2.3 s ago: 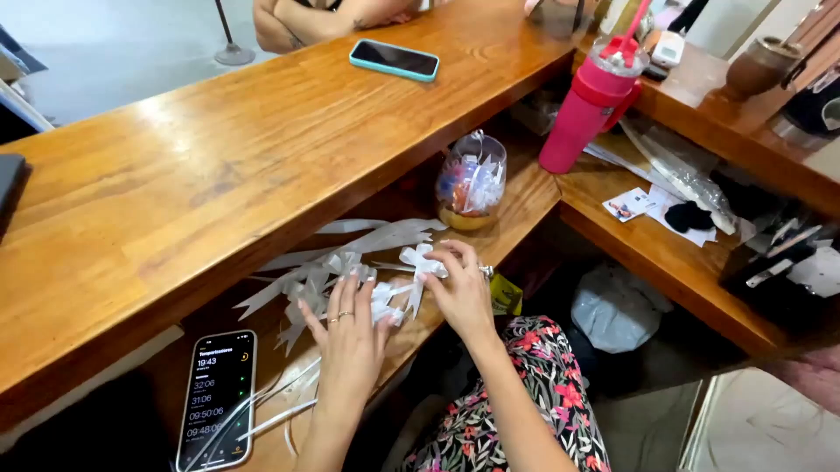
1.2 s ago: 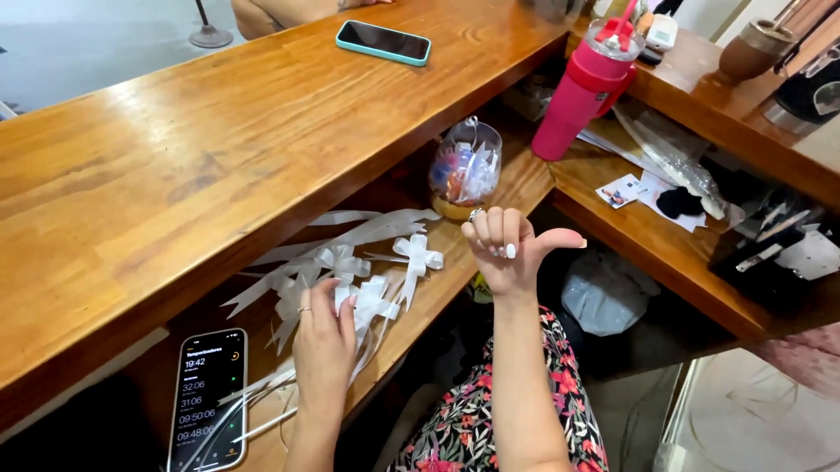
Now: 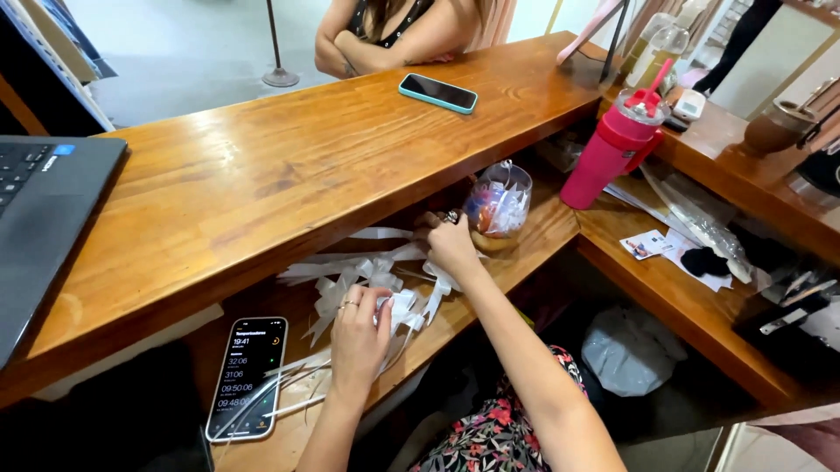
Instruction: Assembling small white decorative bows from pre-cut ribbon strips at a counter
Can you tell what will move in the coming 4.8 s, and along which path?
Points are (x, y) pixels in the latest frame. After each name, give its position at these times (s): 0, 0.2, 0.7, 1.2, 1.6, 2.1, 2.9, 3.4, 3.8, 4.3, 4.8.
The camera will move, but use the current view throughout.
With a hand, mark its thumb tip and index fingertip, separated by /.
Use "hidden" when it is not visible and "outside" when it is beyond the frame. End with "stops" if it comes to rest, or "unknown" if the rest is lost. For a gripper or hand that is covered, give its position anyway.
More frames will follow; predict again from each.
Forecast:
white pull-bow ribbon: (361, 262) (379, 253) (349, 289) (385, 297) (389, 307) (389, 308) (402, 315) (396, 306) (404, 312) (399, 314) (412, 320)
left hand: (388, 302)/(387, 296) (387, 302)/(387, 294) (375, 300)/(375, 285) (397, 316)/(396, 305) (381, 316)/(374, 308) (372, 316)/(376, 327) (388, 319)/(387, 307) (383, 308)/(385, 296) (390, 312)/(390, 309) (385, 306)/(382, 301) (414, 315)/(415, 307)
right hand: (432, 241)/(413, 239) (421, 220)/(430, 228) (414, 314)/(409, 326) (403, 300)/(396, 301) (409, 317)/(409, 318) (407, 316)/(409, 318) (418, 317)/(418, 318) (412, 322)/(405, 318) (418, 319)/(416, 326) (425, 314)/(420, 318) (428, 317)/(422, 323)

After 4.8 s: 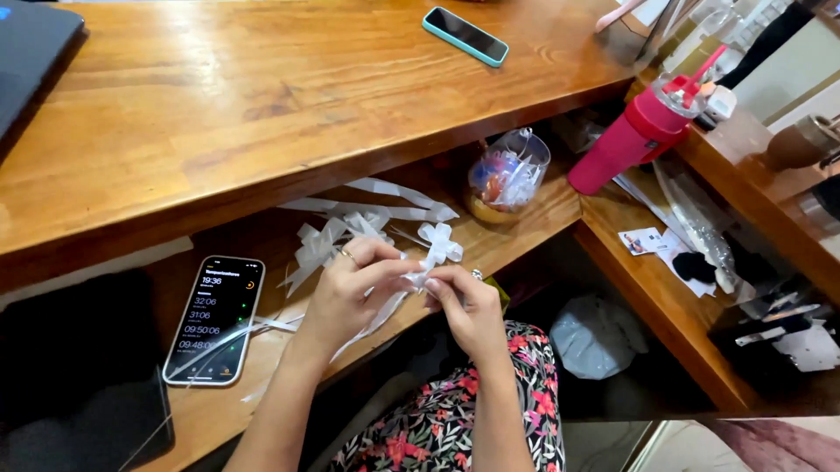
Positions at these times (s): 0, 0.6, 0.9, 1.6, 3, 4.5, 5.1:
white pull-bow ribbon: (409, 281) (422, 267) (425, 277) (420, 293) (422, 266) (423, 261) (438, 261)
left hand: (414, 276)/(417, 267) (411, 248)/(409, 251) (418, 256)/(417, 256) (397, 257)/(405, 259) (391, 280)/(395, 288) (416, 268)/(416, 264) (407, 273)/(404, 236)
right hand: (427, 279)/(419, 285) (442, 269)/(434, 244) (432, 243)/(420, 256) (405, 270)/(400, 272) (411, 280)/(414, 281) (442, 273)/(426, 264) (413, 258)/(417, 262)

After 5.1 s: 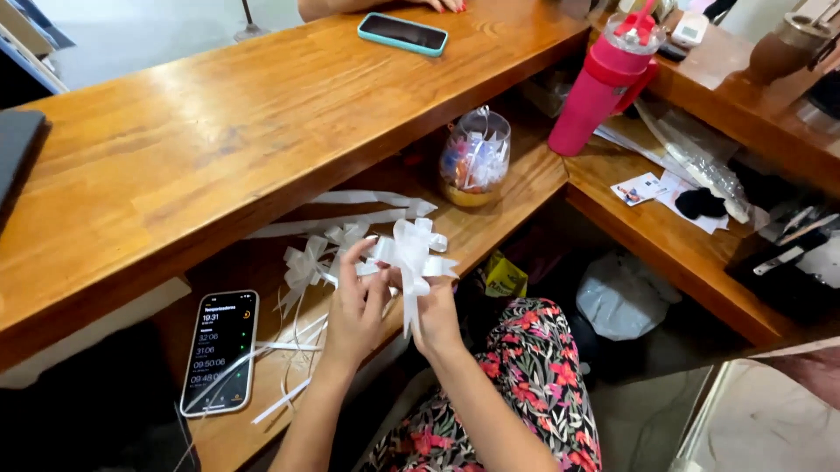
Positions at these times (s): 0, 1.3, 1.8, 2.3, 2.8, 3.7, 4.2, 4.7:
white pull-bow ribbon: (411, 258) (414, 237) (404, 242) (404, 242) (404, 242) (404, 242) hidden hidden
white pull-bow ribbon: (357, 197) (357, 197) (355, 195) (344, 209) (354, 173) (385, 216) (390, 232) (398, 261)
left hand: (378, 276)/(370, 241) (379, 280)/(376, 259) (347, 266)/(318, 245) (416, 318)/(416, 281) (417, 294)/(408, 258) (351, 234)/(374, 226) (398, 258)/(397, 254) (368, 260)/(373, 249)
right hand: (382, 261)/(385, 264) (466, 197)/(464, 189) (370, 191)/(377, 179) (372, 190)/(346, 181) (389, 201)/(389, 189) (393, 263)/(392, 269) (416, 233)/(399, 218) (398, 249)/(405, 245)

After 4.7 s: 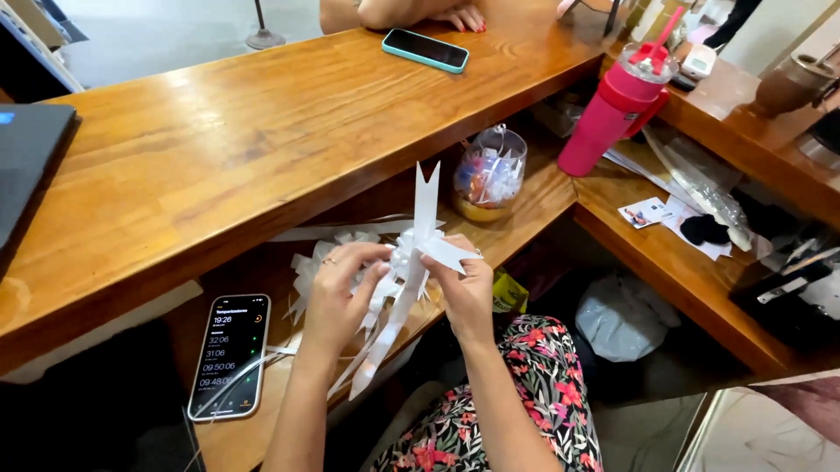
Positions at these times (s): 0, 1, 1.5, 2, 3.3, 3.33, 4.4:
white pull-bow ribbon: (416, 266) (411, 282) (408, 286) (403, 274) (409, 251) stops
left hand: (386, 263)/(392, 253) (407, 260)/(419, 260) (407, 255)/(414, 251) (401, 264)/(403, 267) (305, 245)/(231, 229) (316, 252)/(254, 241) (315, 274)/(312, 279)
right hand: (415, 254)/(422, 251) (402, 274)/(419, 244) (400, 277)/(414, 231) (410, 273)/(402, 272) (406, 271)/(403, 274) (405, 272)/(403, 275) (414, 271)/(411, 273)

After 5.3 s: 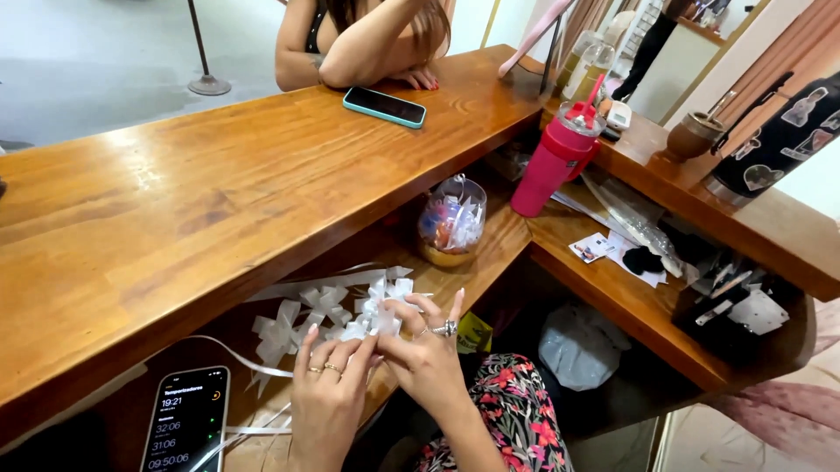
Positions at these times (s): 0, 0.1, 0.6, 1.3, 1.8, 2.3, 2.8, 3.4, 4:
white pull-bow ribbon: (386, 315) (383, 322) (351, 335) (362, 339) (378, 333) (392, 314) (397, 303) hidden hidden
white pull-bow ribbon: (328, 282) (328, 282) (328, 282) (328, 282) (328, 282) (328, 282) (328, 282) (296, 293) (313, 290)
left hand: (372, 354)/(373, 338) (359, 352)/(368, 348) (325, 354)/(324, 350) (361, 362)/(359, 357) (361, 359)/(359, 350) (261, 358)/(240, 358) (416, 376)/(386, 334) (348, 343)/(335, 331) (378, 366)/(375, 344)
right hand: (375, 348)/(379, 351) (373, 348)/(376, 348) (387, 337)/(396, 311) (393, 321)/(365, 324) (386, 342)/(394, 307) (396, 322)/(410, 295) (400, 307)/(416, 280) (328, 281)/(317, 273) (343, 295)/(290, 276)

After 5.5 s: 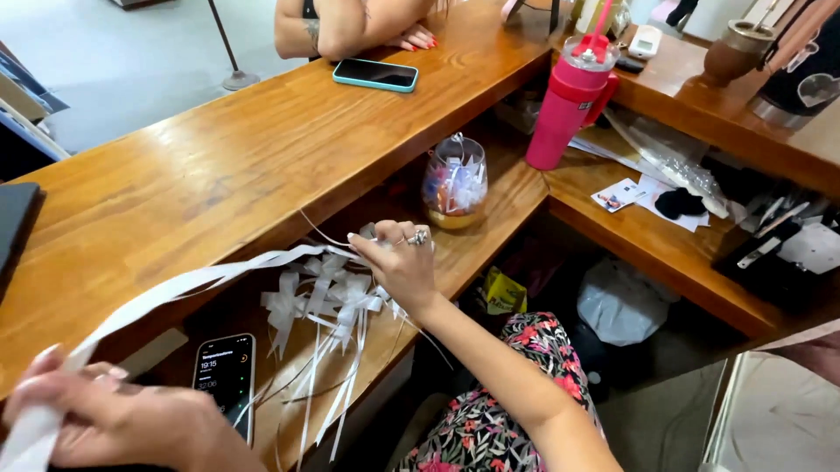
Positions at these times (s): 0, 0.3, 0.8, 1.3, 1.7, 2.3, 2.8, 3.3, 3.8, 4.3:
white pull-bow ribbon: (184, 283) (158, 314) (172, 327) (312, 271) (367, 284) (369, 286) (375, 289) (358, 294) (356, 293) (364, 279)
left hand: (27, 384)/(42, 366) (57, 395)/(77, 380) (166, 333)/(164, 335) (328, 265)/(328, 276) (378, 283)/(376, 291) (383, 290)/(383, 284) (380, 280)/(381, 283) (365, 284)/(367, 285) (303, 287)/(303, 294) (299, 297)/(315, 295)
right hand: (354, 244)/(351, 238) (329, 283)/(305, 271) (353, 275)/(359, 255) (364, 314)/(364, 262) (382, 281)/(378, 264) (392, 280)/(392, 281) (430, 264)/(403, 265) (373, 300)/(367, 290) (358, 304)/(365, 308) (363, 301)/(369, 302)

